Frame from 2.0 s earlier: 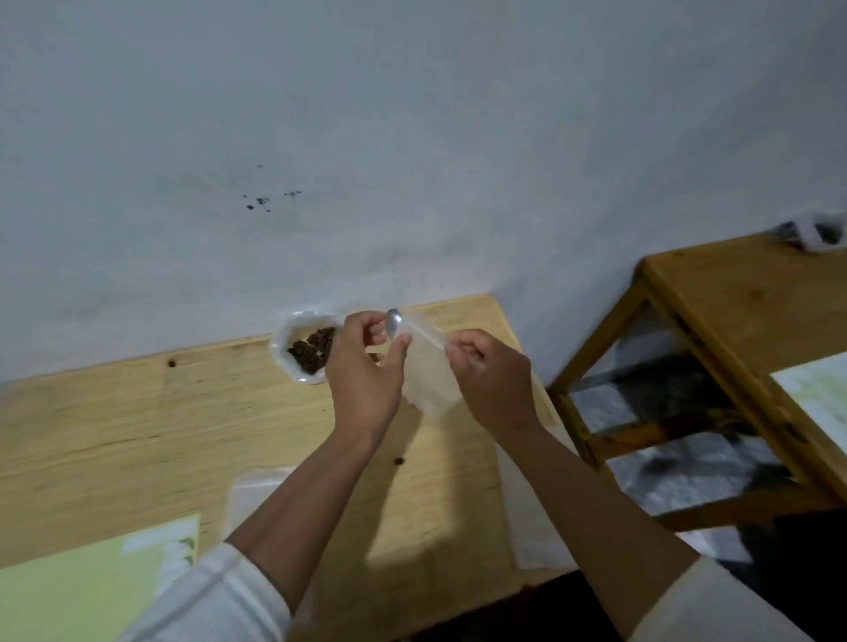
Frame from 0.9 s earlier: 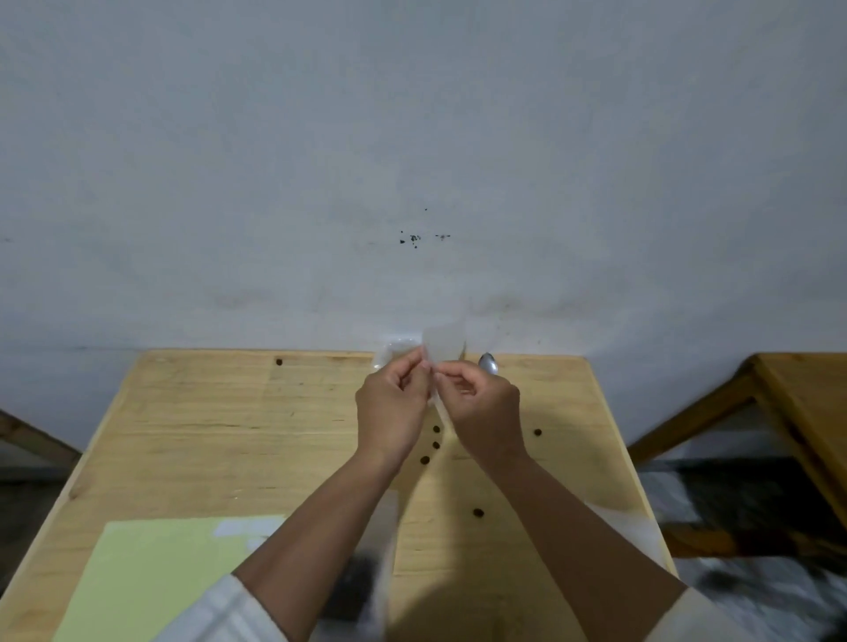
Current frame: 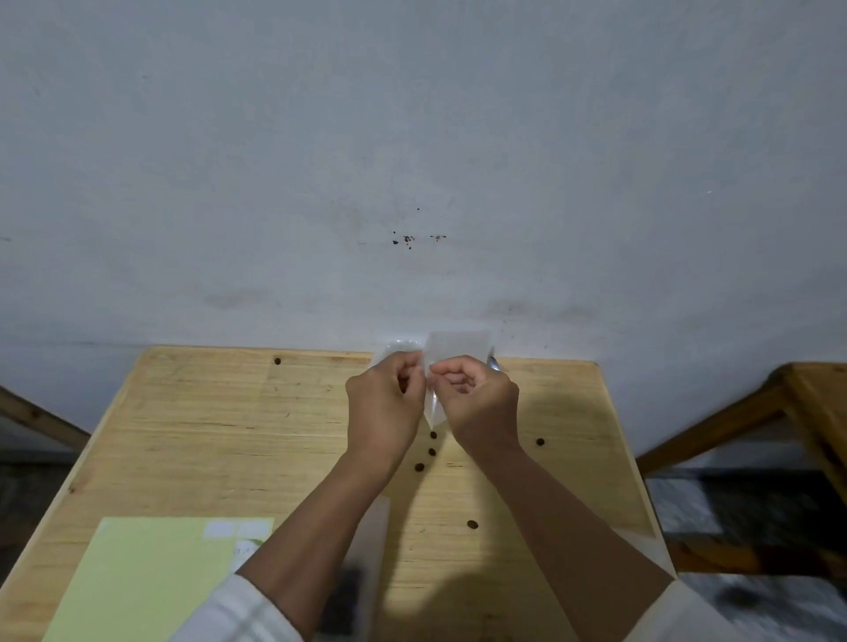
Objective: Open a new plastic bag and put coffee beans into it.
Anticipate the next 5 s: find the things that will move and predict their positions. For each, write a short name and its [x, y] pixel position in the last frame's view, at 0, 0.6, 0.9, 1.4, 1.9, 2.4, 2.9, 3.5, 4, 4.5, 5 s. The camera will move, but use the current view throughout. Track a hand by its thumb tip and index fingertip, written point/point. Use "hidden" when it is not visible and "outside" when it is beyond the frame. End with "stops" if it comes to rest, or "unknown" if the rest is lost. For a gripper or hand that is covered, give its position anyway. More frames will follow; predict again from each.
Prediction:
translucent zip plastic bag: [453, 352] [410, 399] [400, 405] [363, 399] [365, 417] [371, 428] [378, 422] [384, 419] stops
metal spoon: [494, 363] [494, 363] [494, 363] [489, 395] [487, 392] [471, 378] [448, 376] [444, 375] [448, 370] [438, 368] [426, 350]
left hand: [413, 363]/[422, 352] [447, 464]/[406, 335] [426, 439]/[402, 344] [393, 422]/[338, 346] [387, 436]/[335, 364] [394, 445]/[337, 379] [402, 435]/[346, 373] [406, 432]/[352, 371] stops
right hand: [438, 373]/[435, 371] [424, 389]/[416, 387] [427, 390]/[414, 388] [492, 431]/[487, 422] [500, 421]/[496, 420] [487, 381]/[479, 384] [476, 368]/[461, 373] [485, 364]/[464, 372] [485, 352]/[470, 362] [480, 368]/[465, 374] [469, 334]/[453, 349]

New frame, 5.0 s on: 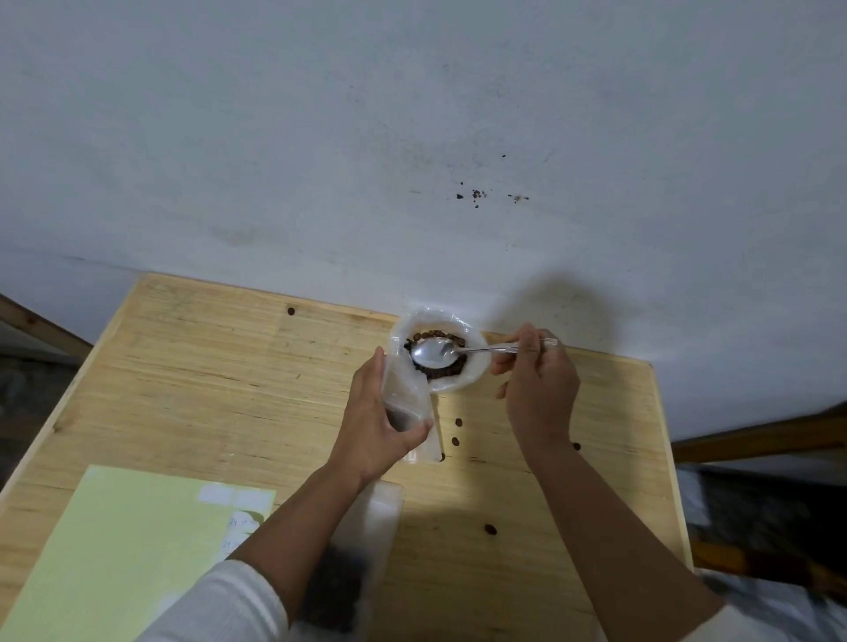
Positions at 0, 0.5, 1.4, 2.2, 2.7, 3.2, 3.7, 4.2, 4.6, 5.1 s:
translucent zip plastic bag: [409, 398] [410, 397] [410, 409] [409, 417] [421, 407] [412, 400] [400, 414] [413, 417] [419, 461] [426, 503]
metal spoon: [482, 348] [475, 349] [460, 380] [525, 393] [523, 402] stops
left hand: [435, 419]/[378, 342] [435, 417]/[380, 340] [435, 420]/[373, 342] [436, 441]/[377, 351] [459, 446]/[394, 336] [394, 349]/[383, 291] [360, 343]/[368, 340] [385, 331]/[389, 330] [418, 360]/[418, 359] [438, 404]/[438, 405]
right hand: [529, 327]/[505, 341] [517, 351]/[500, 357] [502, 371]/[493, 376] [525, 425]/[528, 422] [466, 384]/[457, 384] [435, 335]/[427, 349] [464, 349]/[465, 348] [471, 342]/[475, 337] [457, 368]/[461, 369] [449, 415]/[459, 418]

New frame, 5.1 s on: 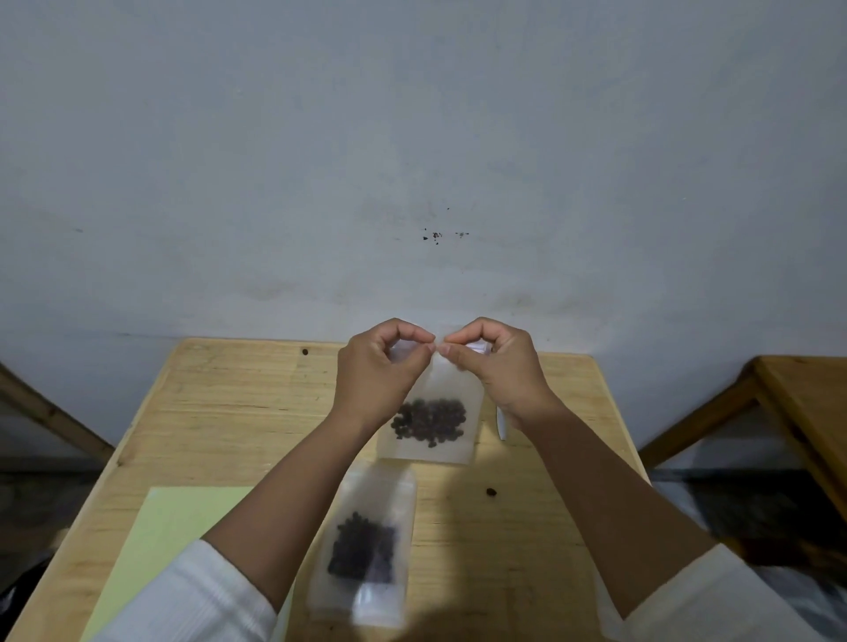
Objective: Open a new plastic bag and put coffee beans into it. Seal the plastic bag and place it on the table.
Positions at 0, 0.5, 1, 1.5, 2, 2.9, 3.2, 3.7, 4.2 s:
translucent zip plastic bag: [434, 402] [416, 446] [367, 538] [358, 544] [371, 552] [379, 532] stops
translucent zip plastic bag: [633, 545] [633, 545] [633, 545] [633, 545] [633, 545] [633, 545] [633, 545] [631, 554] [577, 467]
left hand: [432, 341]/[432, 339] [397, 375]/[395, 374] [355, 495]/[353, 466] [350, 525]/[357, 504] [369, 513]/[375, 485] [594, 529]/[587, 490] [604, 513]/[607, 486] [595, 503]/[606, 509] [557, 418]/[554, 407]
right hand: [439, 348]/[446, 347] [412, 401]/[415, 388] [386, 488]/[387, 480] [372, 518]/[382, 506] [388, 514]/[402, 502] [613, 576]/[623, 559] [619, 580]/[626, 556] [635, 567]/[643, 540] [610, 450]/[610, 441]

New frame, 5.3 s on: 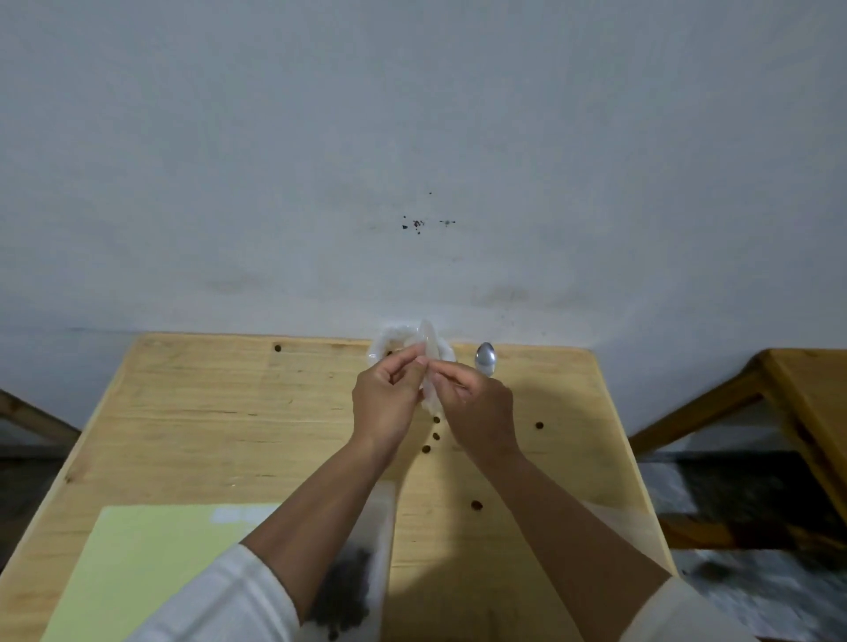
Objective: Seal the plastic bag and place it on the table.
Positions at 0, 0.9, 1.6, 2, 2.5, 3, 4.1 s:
translucent zip plastic bag: [430, 365] [453, 367] [429, 373] [405, 363] [365, 361] [382, 381] [379, 387]
metal spoon: [486, 363] [486, 363] [486, 363] [486, 372] [487, 384] [484, 377] [441, 372]
left hand: [424, 358]/[424, 344] [436, 359]/[438, 346] [449, 429]/[410, 325] [425, 388]/[394, 317] [397, 384]/[342, 311] [412, 401]/[353, 344] [411, 406]/[349, 348]
right hand: [435, 372]/[423, 355] [454, 370]/[449, 359] [440, 370]/[429, 359] [436, 355]/[427, 345] [489, 407]/[484, 398] [497, 400]/[492, 399] [467, 364]/[454, 365]

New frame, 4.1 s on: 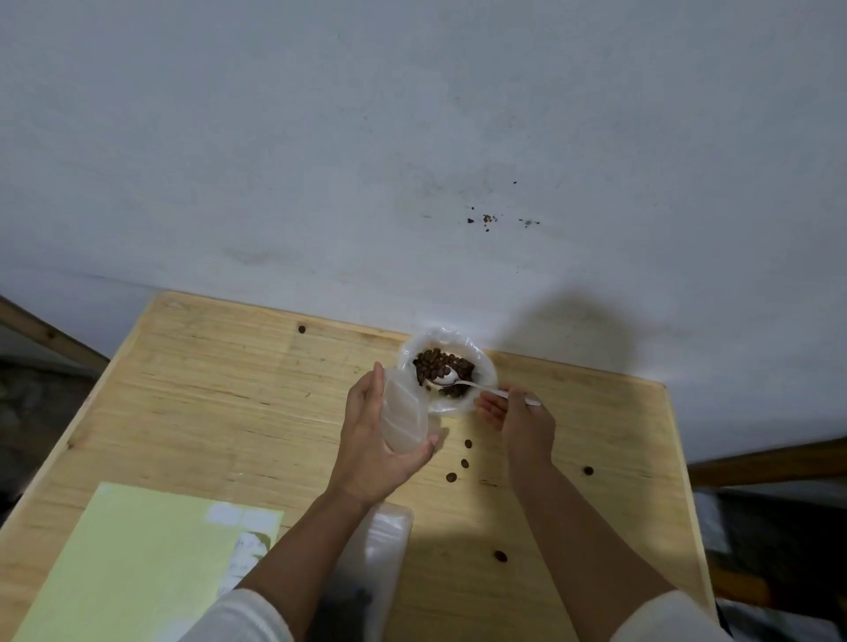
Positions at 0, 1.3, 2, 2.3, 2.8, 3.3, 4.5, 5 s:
metal spoon: [479, 387] [472, 380] [469, 370] [478, 372] [474, 375] [488, 382] [467, 385] [521, 408]
right hand: [513, 389]/[496, 387] [521, 366]/[492, 372] [500, 363]/[486, 370] [515, 369]/[500, 374] [515, 351]/[494, 360] [533, 371]/[508, 382] [501, 373]/[491, 372] [533, 444]/[534, 436]

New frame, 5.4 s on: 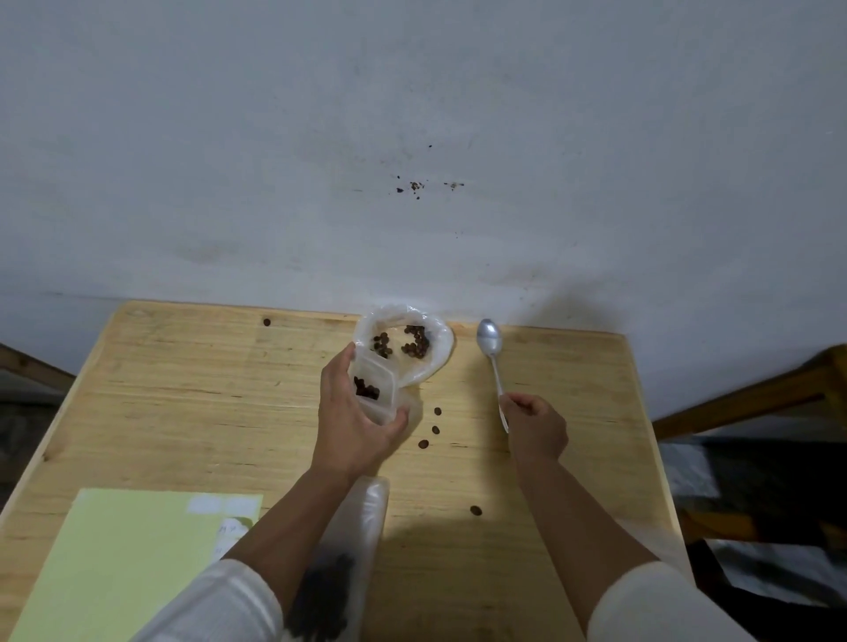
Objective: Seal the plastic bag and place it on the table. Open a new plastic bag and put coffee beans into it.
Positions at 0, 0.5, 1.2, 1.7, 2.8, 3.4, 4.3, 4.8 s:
translucent zip plastic bag: [377, 389] [383, 385] [387, 387] [385, 415] [305, 472] [309, 589] [320, 601] [320, 601]
left hand: [412, 403]/[354, 340] [426, 408]/[361, 334] [347, 317]/[347, 306] [356, 317]/[366, 311] [344, 356]/[336, 358] [318, 509]/[318, 483] [389, 517]/[390, 506] [586, 550]/[583, 506]
right hand: [505, 395]/[505, 397] [445, 357]/[438, 359] [430, 305]/[421, 299] [450, 319]/[446, 310] [346, 367]/[353, 370] [348, 506]/[359, 479] [433, 526]/[444, 496] [633, 596]/[636, 555]

